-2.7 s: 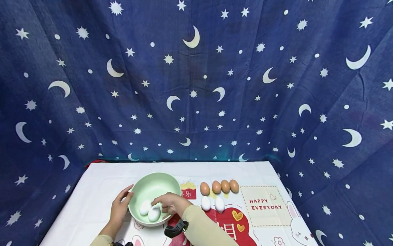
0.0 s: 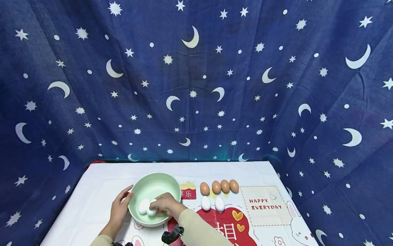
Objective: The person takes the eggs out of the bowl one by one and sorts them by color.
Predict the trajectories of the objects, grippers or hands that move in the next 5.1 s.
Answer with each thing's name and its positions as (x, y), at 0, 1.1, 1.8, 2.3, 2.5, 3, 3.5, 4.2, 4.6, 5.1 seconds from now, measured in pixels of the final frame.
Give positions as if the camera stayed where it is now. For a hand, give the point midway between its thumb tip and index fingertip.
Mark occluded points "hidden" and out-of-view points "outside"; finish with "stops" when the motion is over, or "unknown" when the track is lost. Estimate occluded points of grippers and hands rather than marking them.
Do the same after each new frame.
white egg: (152, 208) (153, 210) (159, 210) (171, 210) (177, 207) (191, 205) (213, 204) (231, 204) stops
right hand: (151, 209) (153, 209) (159, 209) (171, 208) (178, 205) (192, 202) (214, 203) (232, 202) stops

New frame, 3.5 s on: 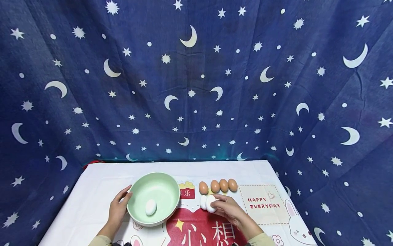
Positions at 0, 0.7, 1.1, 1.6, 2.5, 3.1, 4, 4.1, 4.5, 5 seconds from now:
white egg: (211, 204) (229, 203) stops
right hand: (212, 202) (231, 202) (231, 203) (231, 203) (231, 202) (230, 202) (229, 194) (226, 192) (195, 186) (156, 197)

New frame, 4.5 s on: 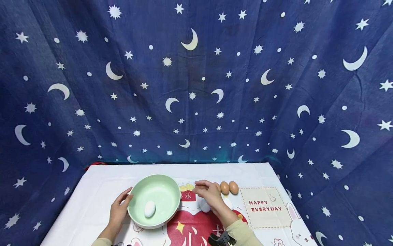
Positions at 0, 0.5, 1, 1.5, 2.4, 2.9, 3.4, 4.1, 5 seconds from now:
white egg: (149, 209) (149, 209) (149, 210) (149, 211) (149, 210) (149, 207) (151, 204) (166, 208) (224, 203)
right hand: (195, 188) (157, 199) (152, 202) (148, 208) (148, 207) (148, 206) (150, 202) (167, 206) (227, 201)

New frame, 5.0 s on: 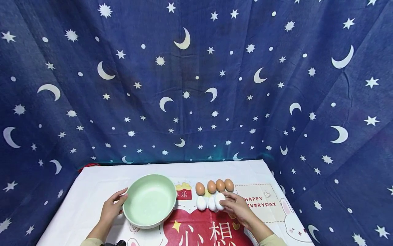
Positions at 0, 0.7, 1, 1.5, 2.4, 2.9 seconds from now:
white egg: (220, 201) (237, 197) (237, 198) (235, 199) stops
right hand: (222, 198) (241, 195) (240, 196) (239, 198) stops

